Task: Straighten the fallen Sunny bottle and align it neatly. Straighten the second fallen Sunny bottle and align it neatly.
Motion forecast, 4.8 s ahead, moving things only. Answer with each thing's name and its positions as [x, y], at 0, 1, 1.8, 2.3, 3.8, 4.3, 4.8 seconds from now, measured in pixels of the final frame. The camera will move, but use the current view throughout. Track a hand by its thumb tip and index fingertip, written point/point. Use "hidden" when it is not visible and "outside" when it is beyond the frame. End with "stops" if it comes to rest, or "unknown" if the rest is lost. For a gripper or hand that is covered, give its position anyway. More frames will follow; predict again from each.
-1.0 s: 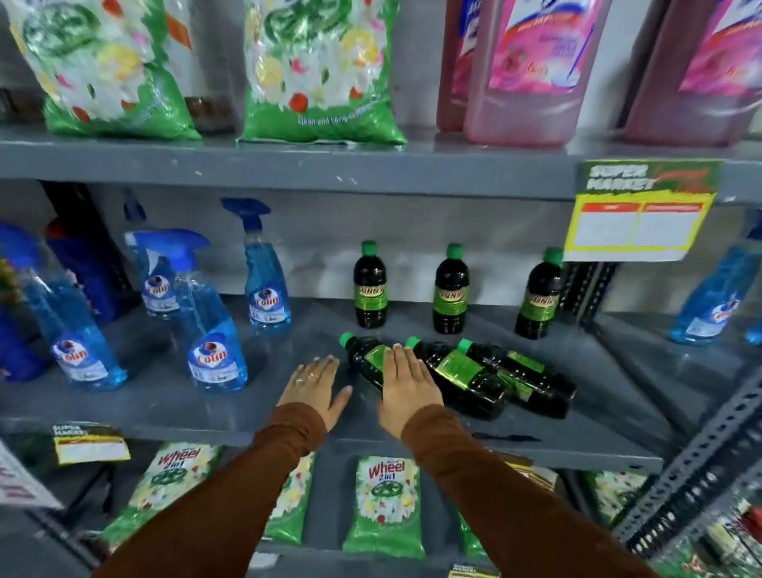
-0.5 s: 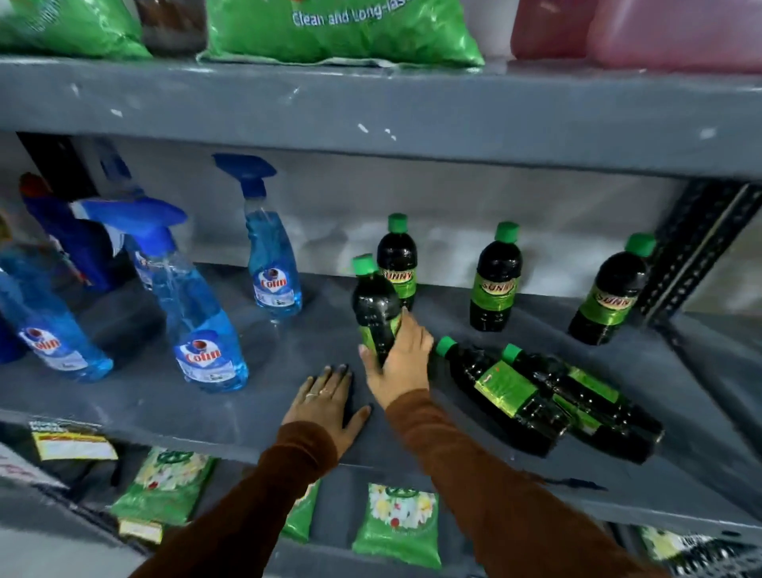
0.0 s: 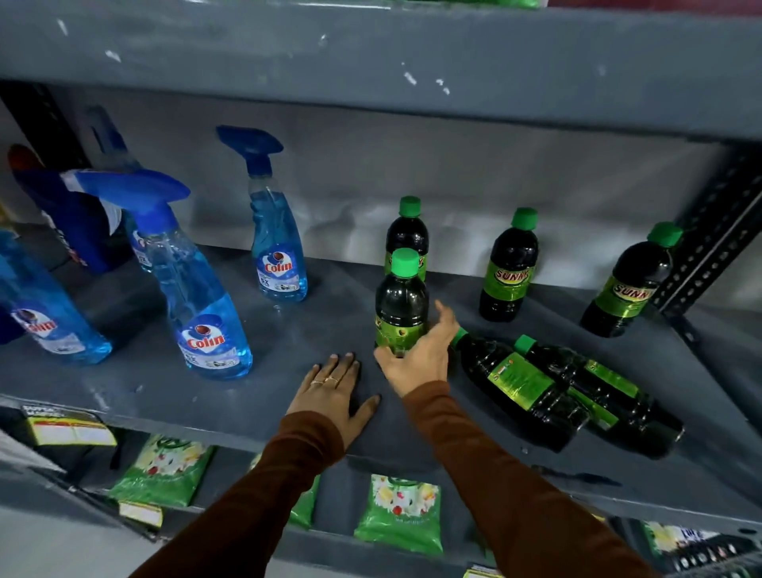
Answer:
dark Sunny bottle with green cap: [401, 310] [390, 349] [391, 383] stops
dark Sunny bottle with green cap: [522, 387] [522, 387] [507, 377] [527, 353] [520, 377] [524, 406] [532, 406]
left hand: [377, 395]/[357, 349] [359, 480]/[342, 374] [362, 486]/[343, 379] [367, 481]/[345, 379] [375, 462]/[340, 385] [367, 483]/[335, 396] [373, 468]/[332, 398]
right hand: [378, 345]/[434, 302] [371, 388]/[402, 350] [486, 390]/[520, 336] [486, 352]/[545, 333] [486, 418]/[526, 374] [505, 456]/[554, 394] [573, 396]/[607, 349]

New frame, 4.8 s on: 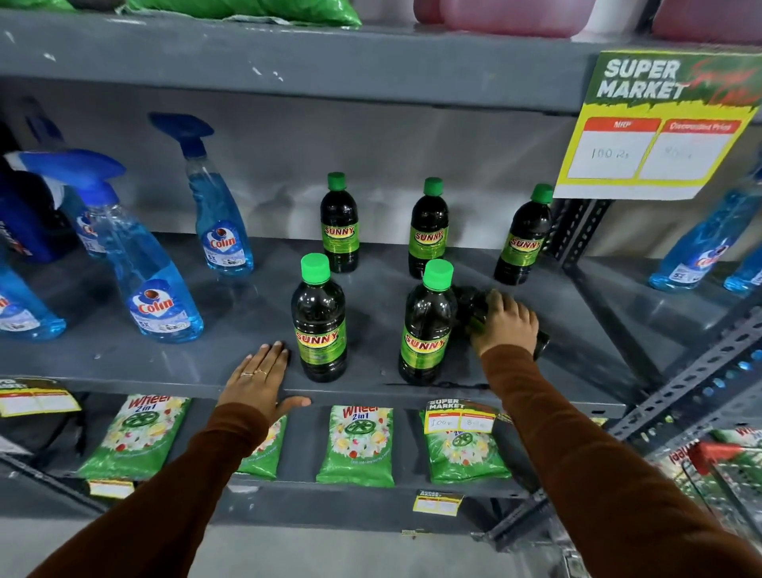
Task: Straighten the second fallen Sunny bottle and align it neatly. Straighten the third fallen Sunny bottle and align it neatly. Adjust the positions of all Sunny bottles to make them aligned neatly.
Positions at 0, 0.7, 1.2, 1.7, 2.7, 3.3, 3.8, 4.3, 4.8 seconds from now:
dark Sunny bottle with green cap: [500, 323] [517, 297] [514, 294] [534, 311] [551, 336] stops
left hand: [311, 393]/[280, 352] [322, 400]/[283, 344] [321, 398]/[283, 343] [318, 396]/[283, 343] [279, 342]/[298, 347] [279, 349]/[301, 358] [340, 401]/[333, 410] [398, 342]/[406, 342] [407, 362]/[415, 355]
right hand: [476, 328]/[499, 289] [489, 311]/[564, 294] [476, 320]/[548, 307] [505, 351]/[548, 325] [327, 394]/[366, 340] [327, 363]/[344, 342] [423, 370]/[414, 380] [462, 353]/[444, 346] [493, 366]/[469, 360]

